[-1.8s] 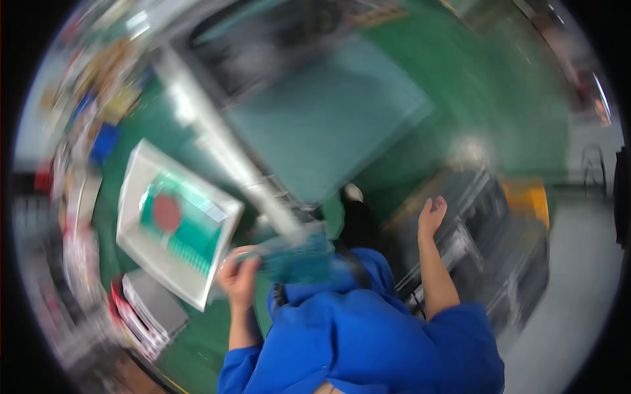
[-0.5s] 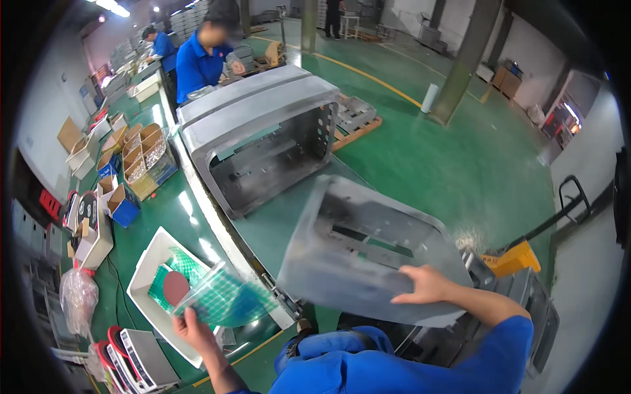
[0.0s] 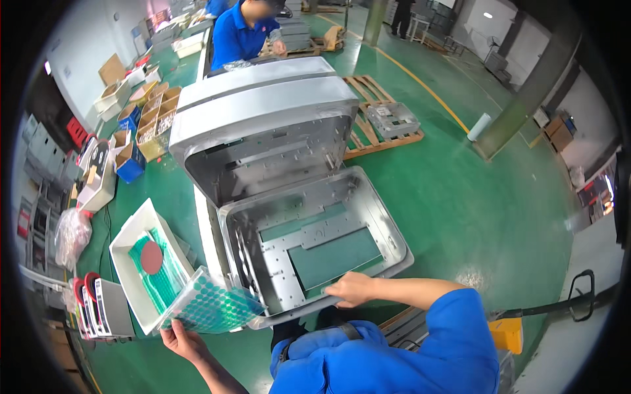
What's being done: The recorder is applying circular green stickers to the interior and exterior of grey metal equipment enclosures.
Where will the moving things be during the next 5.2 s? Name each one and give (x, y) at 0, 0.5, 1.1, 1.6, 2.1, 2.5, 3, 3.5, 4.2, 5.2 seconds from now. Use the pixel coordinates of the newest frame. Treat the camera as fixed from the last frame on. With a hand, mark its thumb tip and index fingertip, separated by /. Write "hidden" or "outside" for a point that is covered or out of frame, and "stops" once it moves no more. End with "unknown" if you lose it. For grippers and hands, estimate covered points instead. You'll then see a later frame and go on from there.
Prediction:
clear sheet of green dot stickers: (212, 305) (274, 305) (282, 289) (294, 268) (297, 259) (293, 264) (293, 263) (293, 263) (294, 266) (302, 300)
round green sticker: hidden hidden hidden hidden hidden (293, 231) (292, 231) (292, 232) (294, 234) (308, 266)
left hand: (172, 322)/(170, 317) (250, 296)/(250, 295) (258, 273)/(257, 272) (272, 255)/(272, 259) (273, 248)/(273, 252) (264, 255)/(264, 258) (263, 254)/(263, 257) (262, 254)/(263, 258) (263, 259)/(262, 261) (278, 292)/(275, 293)
right hand: (339, 306)/(332, 292) (283, 278)/(275, 256) (293, 258)/(290, 255) (305, 238)/(303, 234) (313, 211)/(312, 210) (319, 206)/(320, 206) (319, 206)/(320, 206) (320, 206)/(319, 205) (326, 219)/(316, 206) (315, 265)/(314, 262)

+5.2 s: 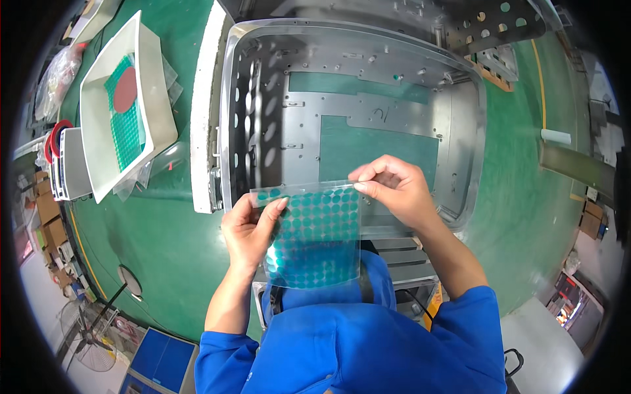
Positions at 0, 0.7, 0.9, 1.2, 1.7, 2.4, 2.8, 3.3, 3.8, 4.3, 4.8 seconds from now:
clear sheet of green dot stickers: (314, 234) (317, 224) (317, 224) (317, 223) (316, 227) (348, 250) (345, 241) (345, 239) (347, 239) (348, 237) (272, 287)
round green sticker: (352, 183) (361, 103) (360, 103) (361, 103) (362, 101) (362, 101) (362, 101) (362, 101) (362, 101) hidden hidden
round green sticker: hidden hidden hidden hidden hidden (338, 194) (369, 120) (367, 120) (369, 120) hidden hidden
left hand: (281, 201)/(276, 201) (282, 197)/(276, 196) (280, 196)/(275, 200) (281, 195)/(275, 197) (278, 199)/(272, 198) (339, 208)/(323, 221) (323, 202)/(309, 219) (324, 202)/(306, 222) (326, 200)/(309, 219) (321, 197)/(299, 217) (236, 260)/(237, 262)
right hand: (362, 185)/(364, 179) (365, 105)/(364, 103) (366, 104)/(364, 103) (366, 104)/(367, 102) (365, 99)/(368, 90) (351, 195)/(350, 191) (375, 122)/(374, 119) (373, 121)/(372, 120) (375, 121)/(375, 119) (364, 124)/(374, 112) (262, 72)/(261, 66)

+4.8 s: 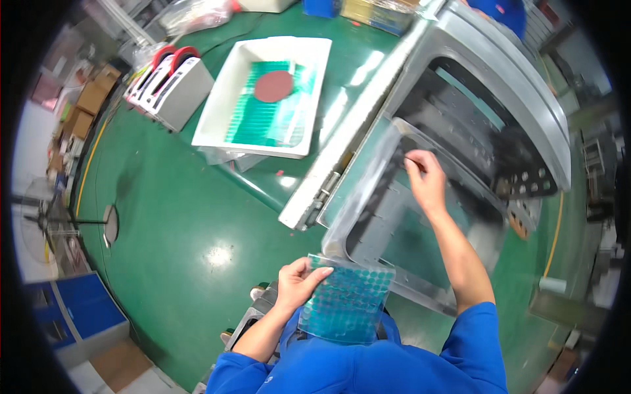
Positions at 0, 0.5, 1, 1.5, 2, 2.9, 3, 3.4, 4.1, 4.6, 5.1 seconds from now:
clear sheet of green dot stickers: (346, 300) (297, 308) (276, 296) (362, 294) (409, 296) (419, 283) (420, 283) (423, 285) (412, 299) (410, 302) (401, 289)
reddish-brown sanding disc: (274, 86) (279, 88) (274, 77) (529, 307) (583, 323) (593, 300) (592, 300) (585, 301) (528, 251) (578, 162) (568, 162)
left hand: (329, 268)/(325, 271) (267, 292)/(265, 293) (242, 282)/(245, 283) (357, 252)/(352, 251) (413, 258)/(398, 266) (413, 259)/(411, 249) (414, 259)/(412, 249) (416, 259)/(415, 254) (406, 272)/(403, 273) (407, 273)/(403, 272) (395, 257)/(378, 265)
right hand: (409, 162)/(410, 157) (283, 92)/(298, 82) (287, 86)/(299, 82) (521, 312)/(523, 303) (578, 323)/(580, 327) (589, 305)/(589, 303) (589, 305)/(588, 303) (581, 306)/(581, 305) (530, 255)/(528, 254) (577, 177)/(578, 171) (451, 256)/(461, 232)

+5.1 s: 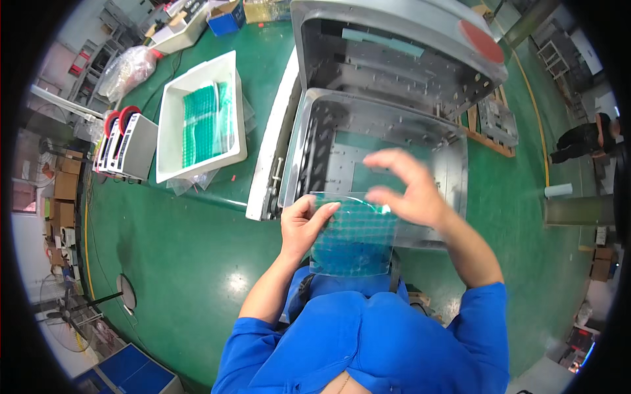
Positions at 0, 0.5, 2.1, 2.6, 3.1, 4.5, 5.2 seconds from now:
clear sheet of green dot stickers: (353, 234) (329, 240) (337, 250) (336, 244) (338, 244) (368, 243) (396, 265)
round green sticker: hidden (325, 201) (345, 184) (339, 187) stops
left hand: (333, 206)/(320, 219) (327, 217)/(329, 212) (321, 231)/(317, 236) (324, 230)/(319, 233) (323, 229)/(319, 233) (352, 236)/(344, 232) (371, 256)/(362, 255)
right hand: (382, 184)/(380, 157) (336, 210)/(334, 203) (349, 188)/(350, 186) (347, 191)/(346, 189) (346, 190)/(347, 189) (382, 227)/(382, 224) (413, 240)/(408, 238)

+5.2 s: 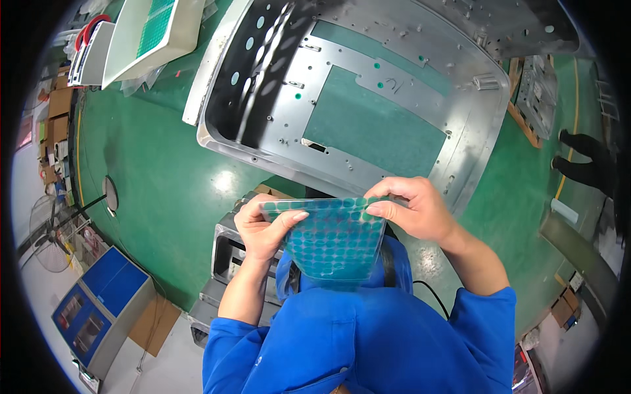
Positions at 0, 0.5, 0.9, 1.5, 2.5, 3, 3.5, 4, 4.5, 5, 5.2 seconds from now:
clear sheet of green dot stickers: (332, 238) (322, 217) (285, 232) (288, 234) (291, 235) (292, 235) (293, 234) (296, 235) (309, 184) (330, 96) (328, 82)
round green sticker: (368, 204) (357, 187) (350, 165) (348, 164) (347, 164) (347, 164) (347, 164) (347, 163) (351, 161) (355, 159) (357, 158)
round green sticker: hidden hidden hidden hidden hidden hidden hidden hidden hidden (394, 108) (410, 120)
left hand: (302, 212)/(287, 207) (300, 211)/(285, 206) (250, 226)/(237, 225) (251, 229)/(237, 228) (250, 229)/(235, 227) (252, 228)/(236, 224) (250, 228)/(237, 225) (248, 229)/(238, 225) (262, 167)/(246, 153) (325, 55)/(320, 46) (333, 38)/(330, 31)
right hand: (372, 210)/(366, 204) (367, 185)/(369, 181) (356, 163)/(355, 164) (355, 161)/(354, 159) (355, 162)/(354, 162) (355, 163)/(354, 161) (354, 164)/(354, 161) (352, 162)/(353, 150) (375, 152)/(372, 136) (394, 118)/(401, 115) (415, 125)/(417, 126)

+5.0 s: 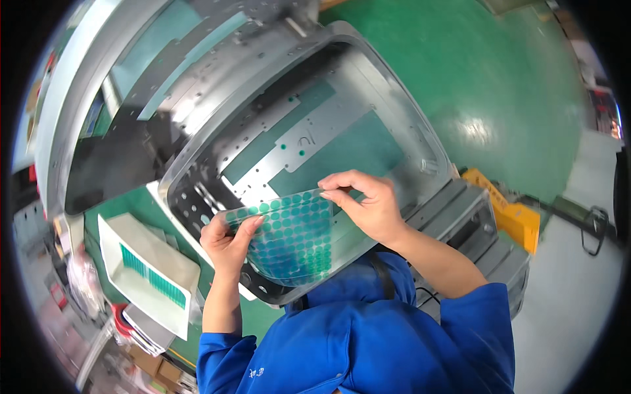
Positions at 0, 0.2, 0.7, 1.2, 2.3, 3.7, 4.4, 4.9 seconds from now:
clear sheet of green dot stickers: (291, 236) (278, 220) (267, 224) (271, 224) (272, 225) (164, 265) (170, 229) (261, 259)
grey metal enclosure: (306, 163) (306, 163) (306, 163) (306, 163) (306, 163) (273, 120) (270, 217) (270, 217)
round green sticker: (320, 189) (337, 162) (393, 133) (392, 134) (392, 134) hidden hidden hidden
left hand: (257, 217)/(248, 217) (243, 198)/(236, 196) (231, 203)/(222, 199) (233, 203)/(224, 200) (234, 202)/(227, 200) (158, 239)/(163, 225) (162, 258)/(173, 258) (229, 244)/(226, 239)
right hand: (329, 193)/(329, 187) (344, 160)/(346, 158) (393, 134)/(393, 132) (391, 134)/(393, 133) (392, 141)/(400, 135) (406, 61)/(385, 72) (356, 21)/(346, 27) (237, 223)/(224, 211)

